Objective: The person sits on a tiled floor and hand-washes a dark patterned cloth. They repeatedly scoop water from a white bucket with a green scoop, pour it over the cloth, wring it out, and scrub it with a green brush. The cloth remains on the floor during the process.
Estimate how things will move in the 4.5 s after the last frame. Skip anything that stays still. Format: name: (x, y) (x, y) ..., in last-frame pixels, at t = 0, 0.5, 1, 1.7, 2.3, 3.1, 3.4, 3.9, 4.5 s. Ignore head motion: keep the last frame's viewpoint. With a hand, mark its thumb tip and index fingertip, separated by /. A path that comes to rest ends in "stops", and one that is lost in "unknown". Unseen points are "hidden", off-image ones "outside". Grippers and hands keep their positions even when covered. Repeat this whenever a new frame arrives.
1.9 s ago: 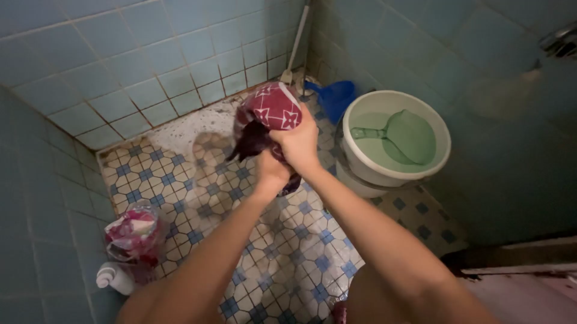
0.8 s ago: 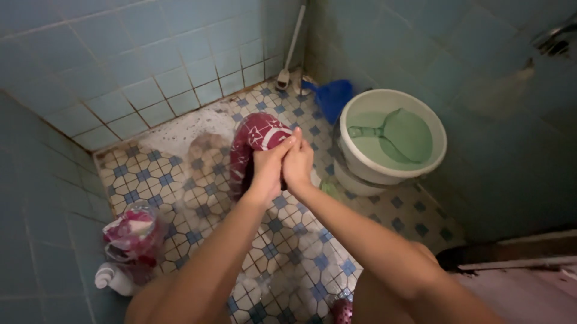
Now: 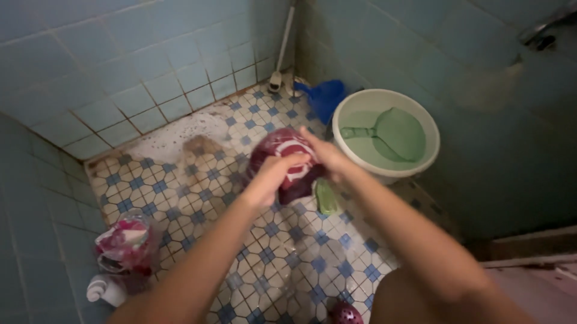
maroon and black patterned cloth: (287, 164) (286, 193) (282, 197) (268, 206) stops
translucent green water scoop: (398, 135) (398, 135) (398, 135) (398, 135) (370, 128) (347, 96) (317, 92) (291, 90) (287, 89)
left hand: (305, 158)/(309, 160) (291, 196)/(287, 195) (264, 195)/(262, 186) (288, 176)/(293, 175) (278, 186)/(284, 186) (302, 159)/(308, 162) (291, 157)/(293, 163) (274, 152)/(279, 154) (262, 136)/(273, 138)
right hand: (303, 129)/(292, 147) (294, 175)/(295, 176) (313, 159)/(308, 158) (371, 124)/(366, 126) (371, 148)/(372, 153) (318, 137)/(325, 139) (293, 141)/(296, 145) (273, 141)/(279, 140) (271, 137)/(274, 144)

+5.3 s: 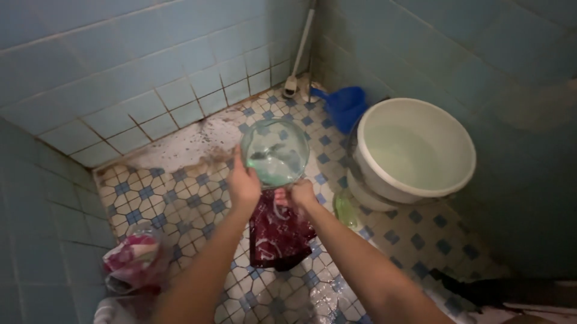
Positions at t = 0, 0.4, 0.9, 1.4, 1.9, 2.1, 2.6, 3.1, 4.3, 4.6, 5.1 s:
maroon and black patterned cloth: (279, 231) (279, 231) (279, 231) (279, 231) (279, 231) (279, 231) (279, 231) (279, 231) (297, 216) (300, 218) (302, 222)
translucent green water scoop: (275, 153) (272, 144) (268, 146) (373, 129) (413, 145) (398, 152) (408, 134) (390, 141) (334, 168) (333, 153) (322, 151)
left hand: (250, 168)/(234, 143) (250, 167)/(232, 130) (259, 172)/(251, 169) (312, 177)/(310, 175) (289, 203)/(293, 205) (281, 207)/(285, 205) (283, 200)/(291, 200) (284, 209)/(290, 209) (300, 199)/(301, 187) (296, 186)/(304, 179) (292, 183)/(292, 187)
right hand: (284, 185)/(279, 186) (281, 173)/(282, 180) (278, 187)/(271, 189) (358, 162)/(355, 164) (412, 170)/(412, 169) (397, 171)/(397, 176) (398, 165)/(399, 171) (391, 178)/(394, 188) (357, 213)/(360, 199) (357, 203)/(364, 189) (352, 199)/(360, 188)

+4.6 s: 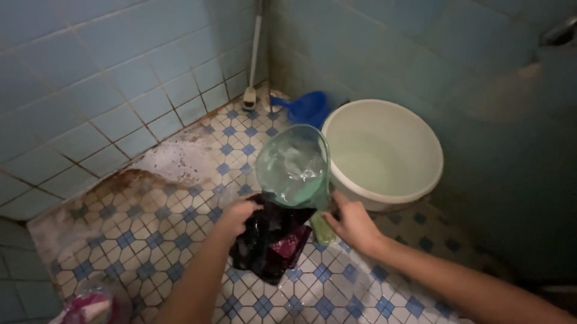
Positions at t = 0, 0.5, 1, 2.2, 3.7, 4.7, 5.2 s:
maroon and black patterned cloth: (270, 238) (275, 241) (272, 240) (282, 233) (271, 239) (265, 243) (265, 250)
translucent green water scoop: (293, 167) (280, 166) (379, 126) (349, 125) (231, 197) (241, 202) (244, 208)
left hand: (263, 203)/(271, 194) (260, 200)/(261, 203) (282, 221)/(278, 211) (293, 171)/(299, 174) (216, 218)/(206, 207) (217, 221)/(203, 195) (218, 229)/(205, 200)
right hand: (324, 215)/(330, 199) (318, 212)/(326, 199) (375, 165)/(380, 168) (350, 173)/(356, 177) (290, 216)/(311, 207) (267, 268)/(273, 241) (279, 234)/(283, 229)

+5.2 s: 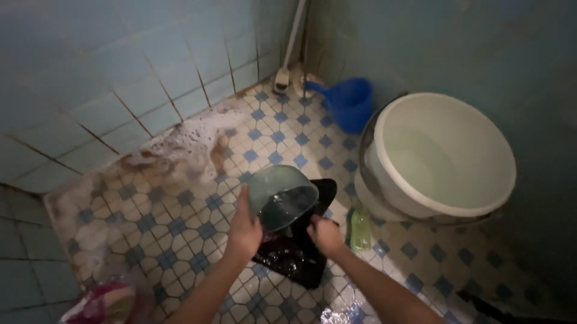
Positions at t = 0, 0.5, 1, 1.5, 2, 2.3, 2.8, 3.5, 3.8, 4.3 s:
maroon and black patterned cloth: (294, 241) (285, 235) (283, 240) (292, 236) (292, 236) (292, 236) (292, 236) (284, 241) (279, 242) (279, 227)
translucent green water scoop: (282, 198) (315, 186) (344, 195) (523, 144) (477, 146) (448, 159) (519, 137) (334, 148) (298, 153) (319, 121)
left hand: (254, 218)/(241, 185) (269, 191)/(253, 145) (268, 187)/(275, 147) (334, 153)/(325, 147) (295, 204)/(295, 205) (279, 216)/(270, 213) (310, 206)/(314, 205) (284, 210)/(285, 215) (273, 228)/(261, 219) (283, 233)/(275, 227)
right hand: (310, 226)/(313, 221) (298, 197)/(297, 190) (296, 203)/(299, 195) (361, 180)/(355, 177) (433, 169)/(435, 177) (415, 168)/(417, 175) (391, 177)/(403, 185) (288, 190)/(293, 186) (281, 201)/(283, 194) (297, 186)/(308, 197)

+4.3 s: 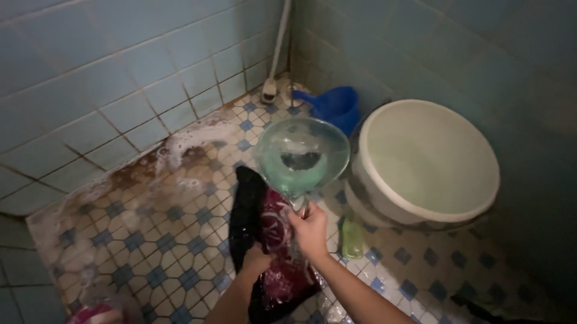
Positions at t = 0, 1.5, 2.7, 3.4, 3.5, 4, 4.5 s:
maroon and black patterned cloth: (273, 248) (305, 232) (328, 278) outside outside outside (353, 319)
translucent green water scoop: (302, 157) outside stops
left hand: (277, 253)/(269, 246) (284, 179)/(281, 177) (361, 323)/(296, 241) (337, 253)/(320, 229) (337, 245)/(314, 221) (366, 268)/(318, 214) (371, 293)/(302, 202)
right hand: (288, 208)/(300, 219) (345, 245)/(348, 217) (334, 185)/(328, 185) (394, 199)/(372, 153) (388, 242)/(366, 163) (327, 248)/(327, 208) (341, 238)/(328, 208)

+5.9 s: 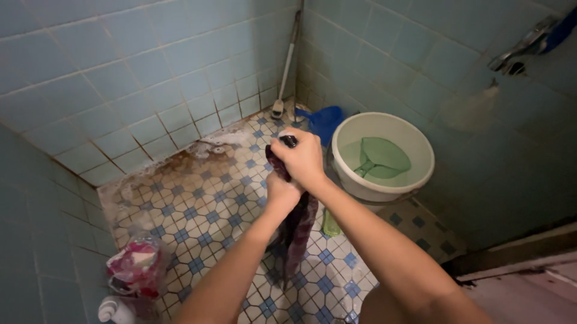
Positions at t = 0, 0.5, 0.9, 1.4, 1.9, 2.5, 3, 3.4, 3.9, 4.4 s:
maroon and black patterned cloth: (294, 207) (283, 196) (278, 195) (285, 183) (296, 167) (290, 162) (275, 157) (273, 160) (267, 156) (278, 154)
left hand: (308, 175)/(301, 171) (293, 169)/(288, 165) (298, 165)/(287, 157) (299, 159)/(285, 153) (305, 212)/(297, 173) (303, 179)/(297, 180) (288, 180)/(285, 171) (289, 168)/(291, 164) (282, 153)/(278, 154) (301, 205)/(292, 169)
right hand: (271, 141)/(281, 142) (284, 211)/(279, 168) (272, 212)/(269, 193) (274, 191)/(280, 181) (283, 171)/(270, 157) (278, 153)/(283, 155) (284, 194)/(287, 153) (276, 206)/(276, 170) (277, 185)/(281, 170) (280, 173)/(278, 148)

